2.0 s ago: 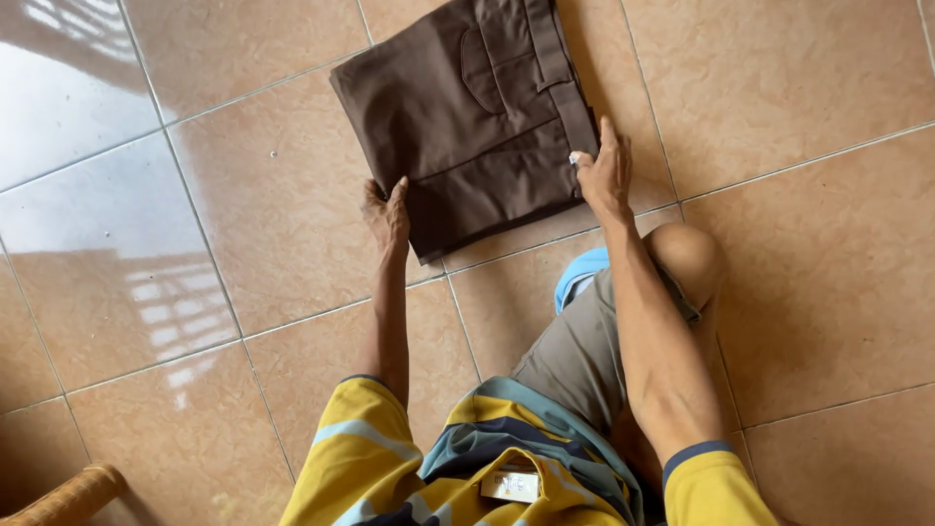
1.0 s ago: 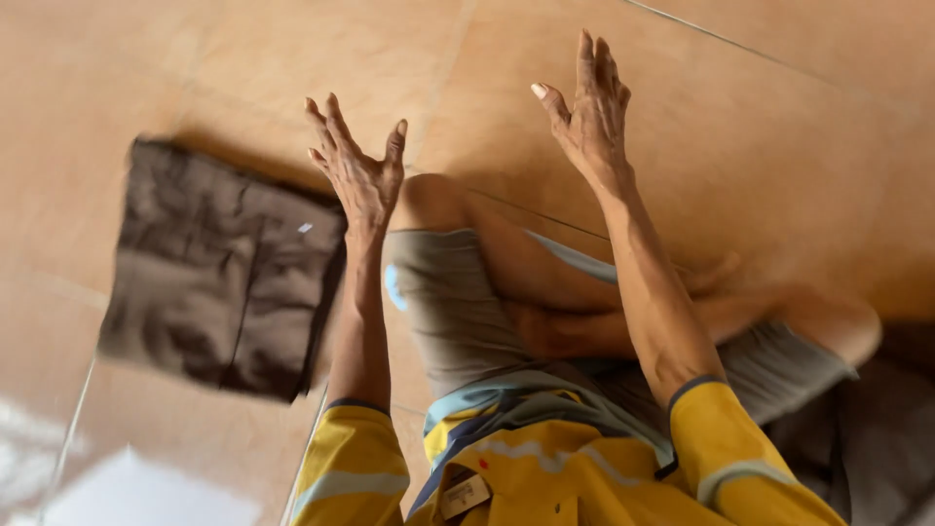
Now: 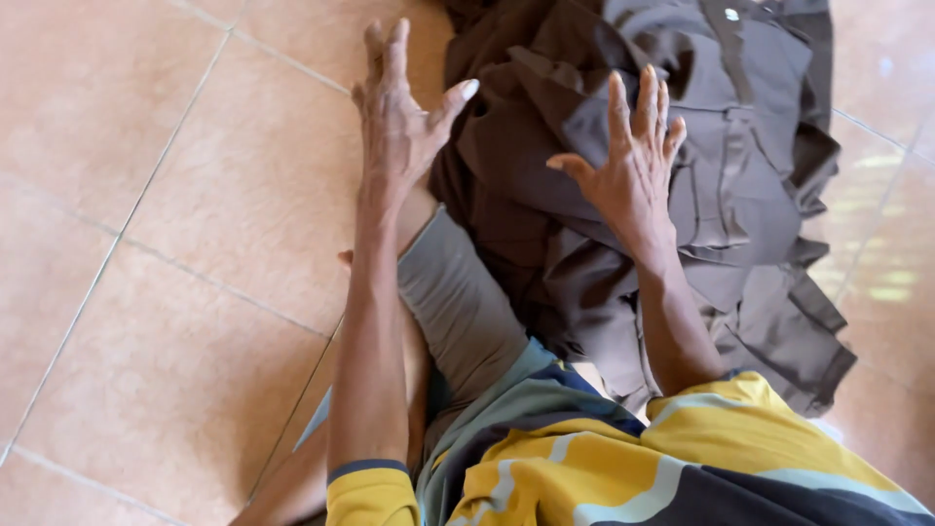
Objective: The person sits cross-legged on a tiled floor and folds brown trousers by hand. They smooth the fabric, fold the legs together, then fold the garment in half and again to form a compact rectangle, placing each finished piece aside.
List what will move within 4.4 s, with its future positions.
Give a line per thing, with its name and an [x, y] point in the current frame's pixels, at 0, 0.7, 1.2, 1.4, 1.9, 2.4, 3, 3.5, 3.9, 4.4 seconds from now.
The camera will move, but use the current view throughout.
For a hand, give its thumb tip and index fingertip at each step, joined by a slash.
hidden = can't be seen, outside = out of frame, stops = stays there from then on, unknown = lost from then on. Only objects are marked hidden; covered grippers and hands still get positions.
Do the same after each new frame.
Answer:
brown trousers with a red label: [657, 95] [656, 122] [686, 126] [668, 122] [630, 83] [414, 101] [196, 325] [205, 340] [215, 354] [214, 416]
left hand: [469, 84]/[399, 23] [569, 153]/[549, 93] [562, 127]/[577, 93] [550, 125]/[563, 89] [476, 129]/[496, 60] [286, 195]/[253, 136] [147, 450]/[129, 452] [243, 392]/[215, 437] [206, 411]/[184, 421] [217, 454]/[189, 493]
right hand: [548, 157]/[616, 77] [574, 225]/[665, 171] [567, 212]/[616, 167] [564, 209]/[635, 139] [534, 138]/[532, 124] [362, 133]/[337, 103] [215, 373]/[165, 370] [246, 288]/[251, 234] [258, 399]/[261, 388] [251, 365]/[225, 339]

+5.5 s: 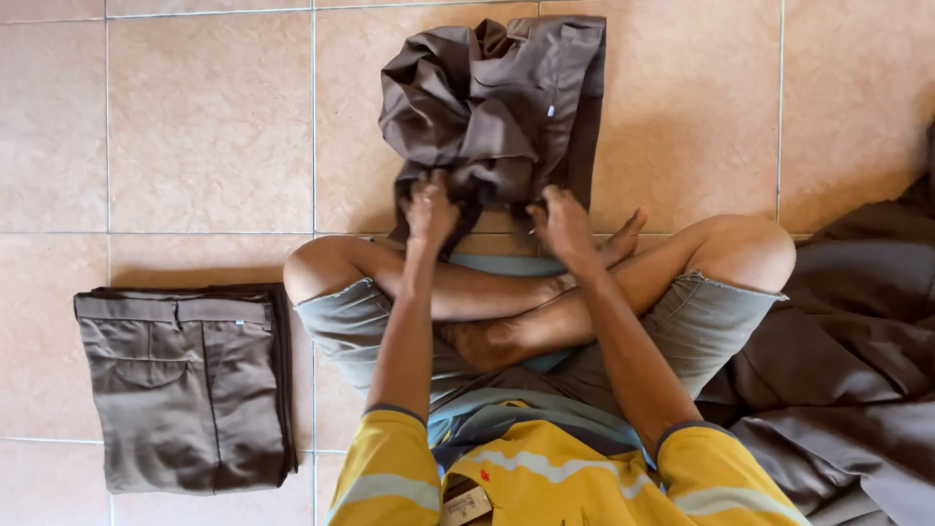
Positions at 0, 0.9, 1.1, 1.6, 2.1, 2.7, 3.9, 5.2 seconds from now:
brown trousers with a red label: [494, 124] [482, 142] [481, 140] [471, 140] [468, 153] [462, 152] [470, 145] [486, 110]
left hand: [455, 200]/[433, 167] [479, 200]/[465, 172] [480, 198]/[464, 164] [549, 221]/[565, 176] [369, 123]/[373, 132] [379, 78]/[385, 84] [568, 156]/[576, 134] [482, 67]/[464, 60]
right hand: [529, 206]/[547, 193] [539, 174]/[549, 174] [557, 177]/[567, 165] [563, 213]/[555, 196] [547, 265]/[541, 228] [549, 262]/[537, 241] [583, 186]/[589, 164] [463, 213]/[447, 184]

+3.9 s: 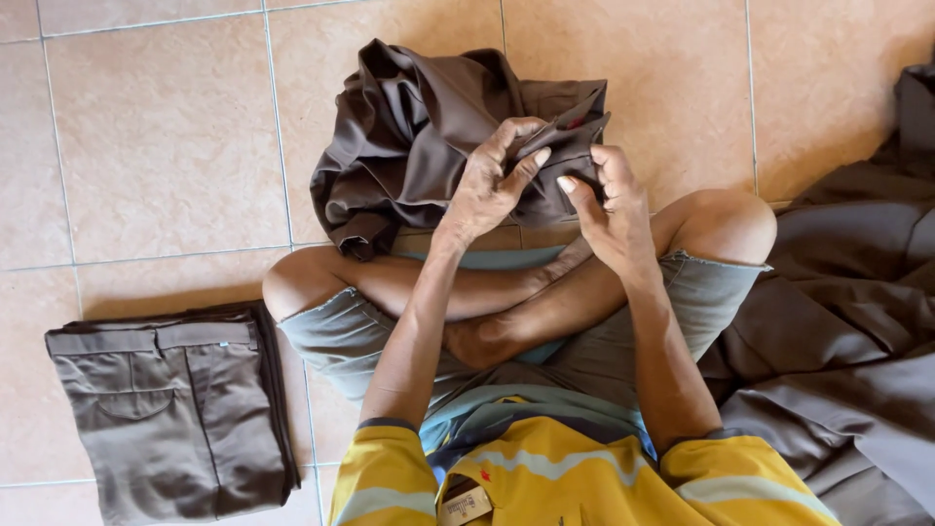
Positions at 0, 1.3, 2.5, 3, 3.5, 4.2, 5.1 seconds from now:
brown trousers with a red label: [446, 146] [459, 105] [432, 124] [436, 128] [450, 143] [466, 149] [452, 149]
left hand: [547, 149]/[553, 126] [450, 64]/[431, 58] [220, 194]/[211, 207] [220, 194]/[211, 203] [224, 194]/[218, 205] [229, 193]/[219, 214] [225, 201]/[222, 218]
right hand: [565, 178]/[570, 155] [446, 212]/[427, 184] [570, 142]/[583, 128] [577, 137]/[578, 137] [594, 169]/[615, 170] [560, 170]/[545, 144] [543, 163]/[541, 154]

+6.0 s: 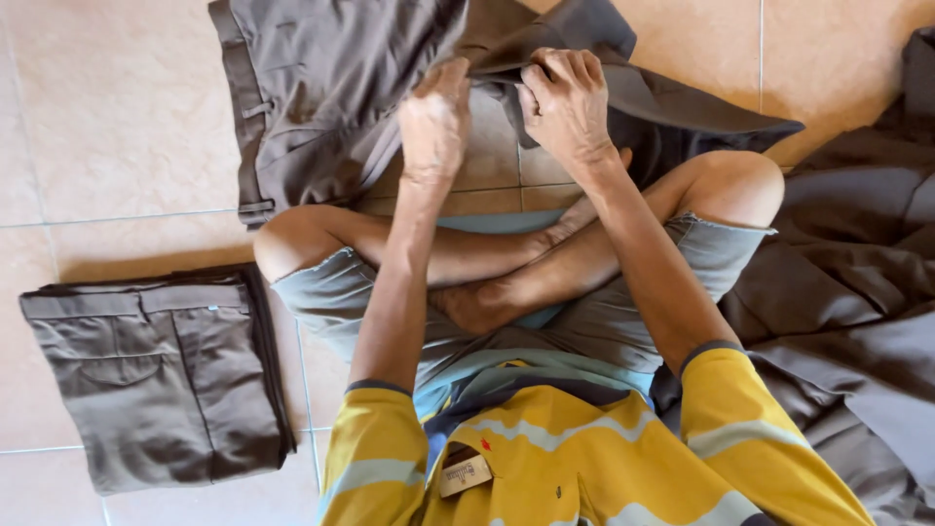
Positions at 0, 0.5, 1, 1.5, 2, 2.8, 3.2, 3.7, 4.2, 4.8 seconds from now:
brown trousers with a red label: [453, 80] [388, 117] [403, 128] [403, 107] [391, 69] [389, 90] [393, 91] [393, 103] [396, 97] [388, 104]
left hand: [456, 78]/[463, 61] [235, 90]/[237, 67] [226, 129]/[233, 113] [183, 91]/[197, 76] [171, 163]/[174, 152] [378, 168]/[360, 135] [382, 136]/[359, 105] [392, 132]/[356, 102] [418, 149]/[362, 104] [438, 187]/[428, 135]
right hand: [535, 78]/[533, 74] [559, 139]/[544, 136] [554, 153]/[553, 153] [632, 63]/[612, 45] [598, 128]/[580, 101] [566, 104]/[576, 109] [581, 105]/[599, 112] [599, 106]/[613, 104] [531, 129]/[529, 88] [593, 83]/[606, 73]

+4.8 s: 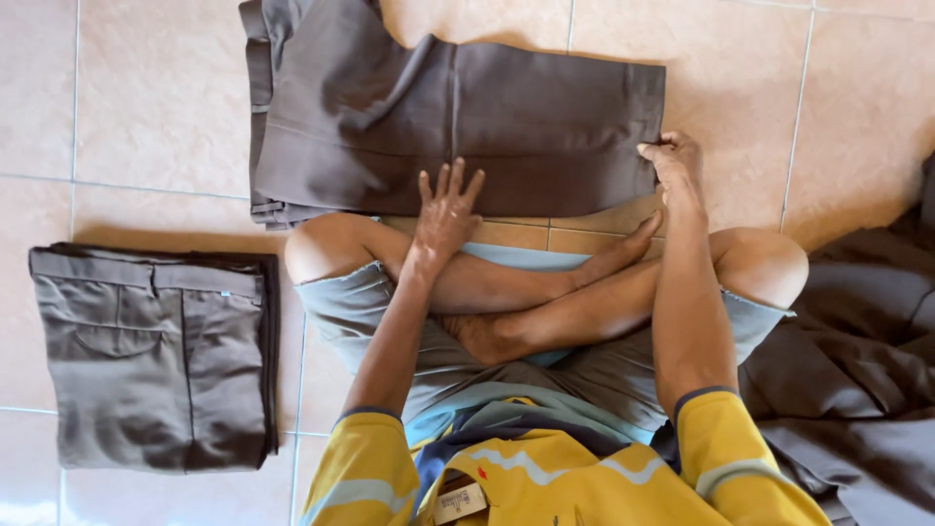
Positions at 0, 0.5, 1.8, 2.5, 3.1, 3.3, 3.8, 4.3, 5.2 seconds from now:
brown trousers with a red label: [438, 129] [413, 129] [460, 121] [491, 122] [487, 126] [492, 124] [481, 114] stops
left hand: [473, 216]/[474, 165] [490, 230]/[491, 190] [491, 216]/[492, 187] [486, 212]/[482, 190] [491, 201]/[484, 181] [505, 185]/[491, 173] [495, 172]/[483, 168] [482, 174]/[471, 170] [536, 187]/[535, 150]
right hand: [636, 145]/[648, 138] [576, 135]/[592, 139] [577, 145]/[570, 134] [705, 146]/[717, 149] [558, 169]/[569, 155] [556, 160]/[559, 144] [679, 139]/[696, 138] [667, 127]/[674, 137] [681, 74]/[671, 70]

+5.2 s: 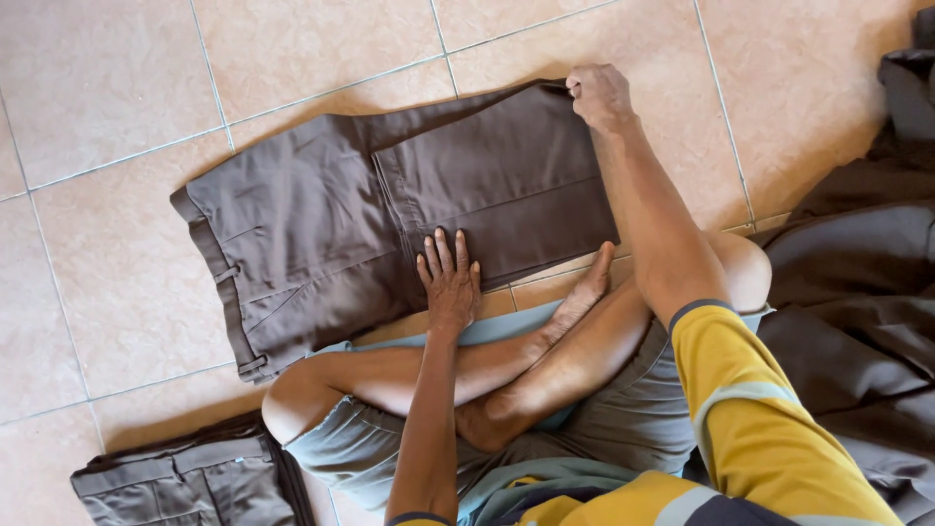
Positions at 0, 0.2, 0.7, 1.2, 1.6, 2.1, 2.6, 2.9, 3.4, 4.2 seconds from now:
brown trousers with a red label: [397, 216] [397, 215] [395, 213] [394, 213] [396, 211] [394, 212] [396, 215] [393, 214] [395, 213] [434, 206]
left hand: [476, 264]/[459, 233] [475, 264]/[459, 233] [475, 263]/[459, 232] [475, 263]/[458, 232] [476, 261]/[460, 231] [476, 261]/[460, 231] [477, 263]/[460, 231] [476, 263]/[460, 231] [477, 261]/[460, 230] [459, 271]/[436, 247]
right hand: [580, 93]/[568, 93] [577, 61]/[569, 72] [565, 75]/[576, 85] [584, 59]/[575, 41] [561, 72]/[559, 51] [569, 54]/[585, 48] [568, 63]/[558, 54] [570, 62]/[567, 52] [573, 64]/[564, 49] [616, 152]/[638, 135]

